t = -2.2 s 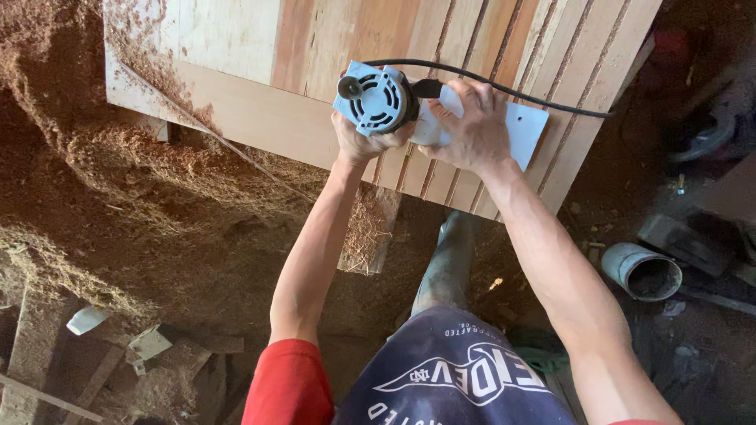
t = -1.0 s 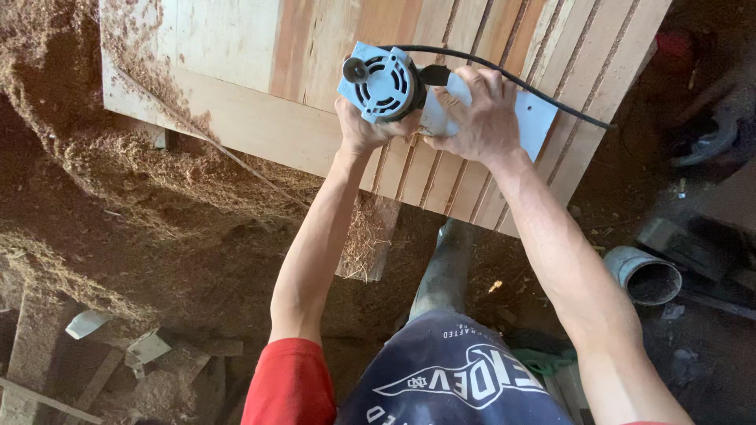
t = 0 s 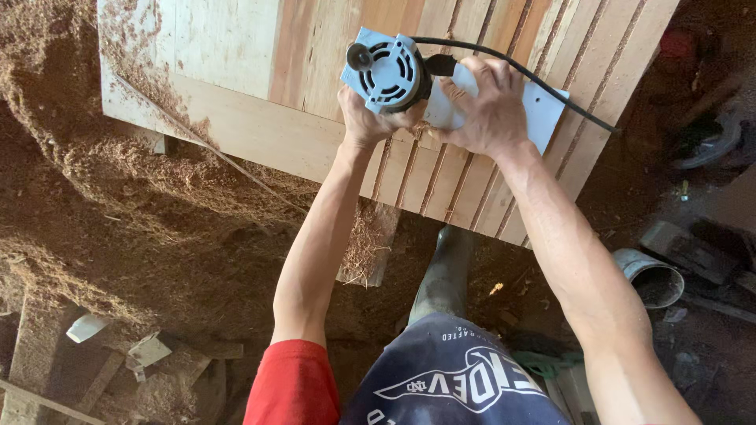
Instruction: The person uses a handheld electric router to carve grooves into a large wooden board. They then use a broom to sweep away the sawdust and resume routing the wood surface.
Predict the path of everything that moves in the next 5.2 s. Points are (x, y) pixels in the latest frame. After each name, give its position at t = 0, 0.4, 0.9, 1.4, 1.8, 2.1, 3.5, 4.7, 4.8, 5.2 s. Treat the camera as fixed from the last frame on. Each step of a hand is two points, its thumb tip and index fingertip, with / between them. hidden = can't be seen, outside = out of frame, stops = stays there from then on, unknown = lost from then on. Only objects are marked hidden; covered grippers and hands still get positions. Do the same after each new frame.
blue electric router with white guide plate: (393, 77) (397, 68) (398, 58) (401, 48) (403, 36) (405, 30) outside outside outside outside
left hand: (422, 96)/(397, 70) (424, 89)/(399, 63) (428, 79)/(401, 52) (429, 66)/(404, 41) (431, 54)/(405, 27) (437, 52)/(408, 20) (447, 17)/outside outside outside outside
right hand: (433, 138)/(446, 85) (439, 132)/(447, 80) (437, 123)/(451, 69) (436, 116)/(454, 60) (438, 108)/(458, 52) (442, 104)/(461, 46) (450, 77)/(465, 12) (463, 46)/outside (465, 43)/outside (468, 33)/outside

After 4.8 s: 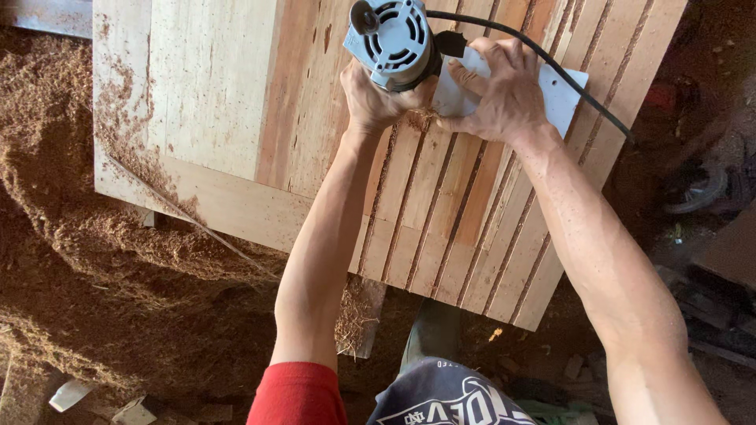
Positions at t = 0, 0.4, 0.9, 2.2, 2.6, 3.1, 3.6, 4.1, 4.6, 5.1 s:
blue electric router with white guide plate: (399, 47) (404, 36) (406, 30) outside outside outside outside outside outside outside
left hand: (433, 82)/(396, 48) (433, 75)/(401, 36) (437, 52)/(405, 23) (447, 9)/outside outside outside outside outside outside outside
right hand: (441, 133)/(455, 73) (444, 123)/(457, 62) (449, 111)/(459, 51) (455, 84)/(467, 15) (459, 73)/(472, 8) (460, 61)/outside (462, 51)/outside (464, 41)/outside (470, 35)/outside (470, 13)/outside

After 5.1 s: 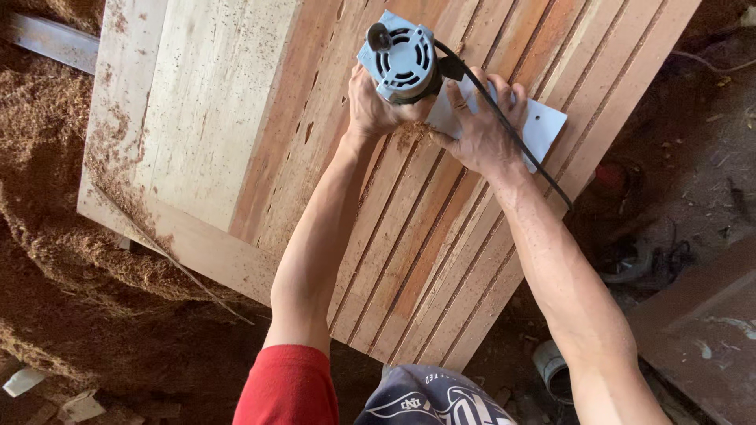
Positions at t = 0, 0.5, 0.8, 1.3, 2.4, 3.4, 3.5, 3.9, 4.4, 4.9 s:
blue electric router with white guide plate: (405, 66) (414, 49) (417, 44) (418, 38) (417, 27) (423, 26) (422, 23) (426, 14) outside outside
left hand: (430, 93)/(407, 62) (439, 81)/(418, 51) (443, 72)/(424, 40) (448, 65)/(426, 31) (718, 226)/(717, 173) (463, 41)/(423, 12) (462, 39)/(425, 9) (466, 34)/outside (472, 23)/outside (480, 5)/outside
right hand: (428, 142)/(454, 88) (439, 132)/(458, 72) (443, 126)/(462, 66) (446, 122)/(468, 56) (448, 121)/(468, 56) (451, 110)/(473, 47) (452, 110)/(473, 46) (452, 101)/(474, 40) (456, 91)/(480, 34) (463, 80)/(489, 21)

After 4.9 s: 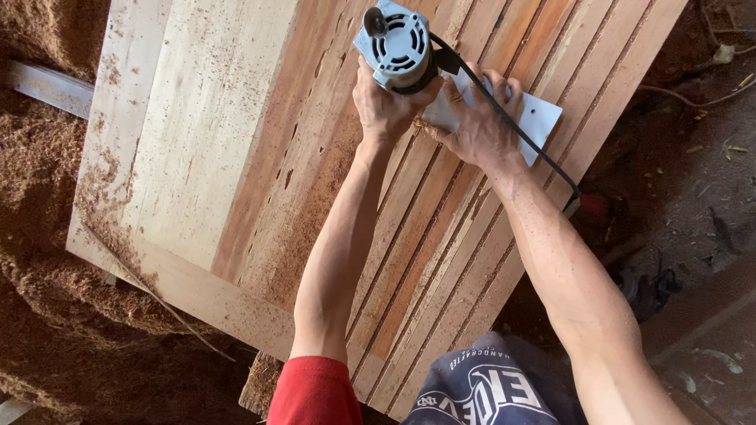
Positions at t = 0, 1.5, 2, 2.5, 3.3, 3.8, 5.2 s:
blue electric router with white guide plate: (402, 54) (420, 9) outside outside outside outside outside
left hand: (437, 77)/(386, 48) (457, 36)/outside (463, 19)/outside (472, 7)/outside outside outside outside
right hand: (431, 134)/(453, 83) (445, 99)/(467, 46) (452, 87)/(475, 31) (453, 81)/(479, 22) (459, 64)/(489, 5) (465, 54)/outside (476, 37)/outside

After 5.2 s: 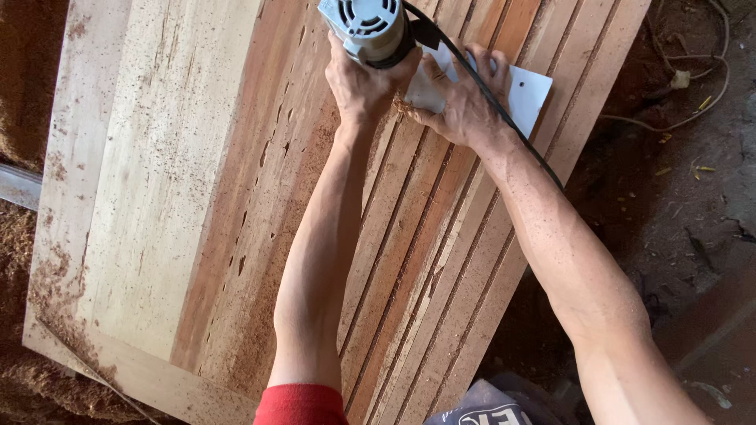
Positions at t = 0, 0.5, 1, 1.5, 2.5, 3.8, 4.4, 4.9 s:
blue electric router with white guide plate: (378, 26) (380, 13) (377, 5) outside outside outside outside outside
left hand: (414, 48)/(355, 17) (418, 33)/(360, 2) (416, 20)/outside (432, 2)/outside outside outside outside outside
right hand: (413, 122)/(431, 59) (418, 113)/(437, 50) (422, 104)/(443, 34) (432, 93)/(445, 22) (435, 68)/outside (441, 67)/outside (442, 55)/outside (443, 48)/outside

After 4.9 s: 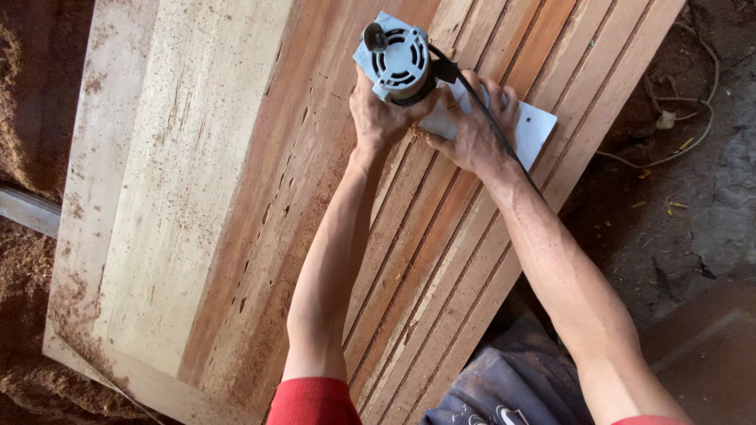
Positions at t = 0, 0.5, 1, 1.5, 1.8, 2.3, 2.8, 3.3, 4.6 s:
blue electric router with white guide plate: (400, 65) (402, 64) (403, 64) (406, 53) (408, 45) (413, 33) (417, 19) (425, 2) outside
left hand: (437, 92)/(385, 54) (440, 90)/(385, 51) (441, 89)/(386, 49) (445, 78)/(390, 37) (449, 71)/(395, 28) (455, 60)/(404, 17) (461, 46)/(410, 4) (468, 30)/outside outside
right hand: (428, 144)/(446, 91) (426, 141)/(447, 91) (425, 142)/(443, 87) (432, 130)/(451, 85) (435, 126)/(458, 76) (438, 119)/(465, 70) (444, 111)/(469, 65) (451, 101)/(478, 43) (464, 63)/(490, 9)

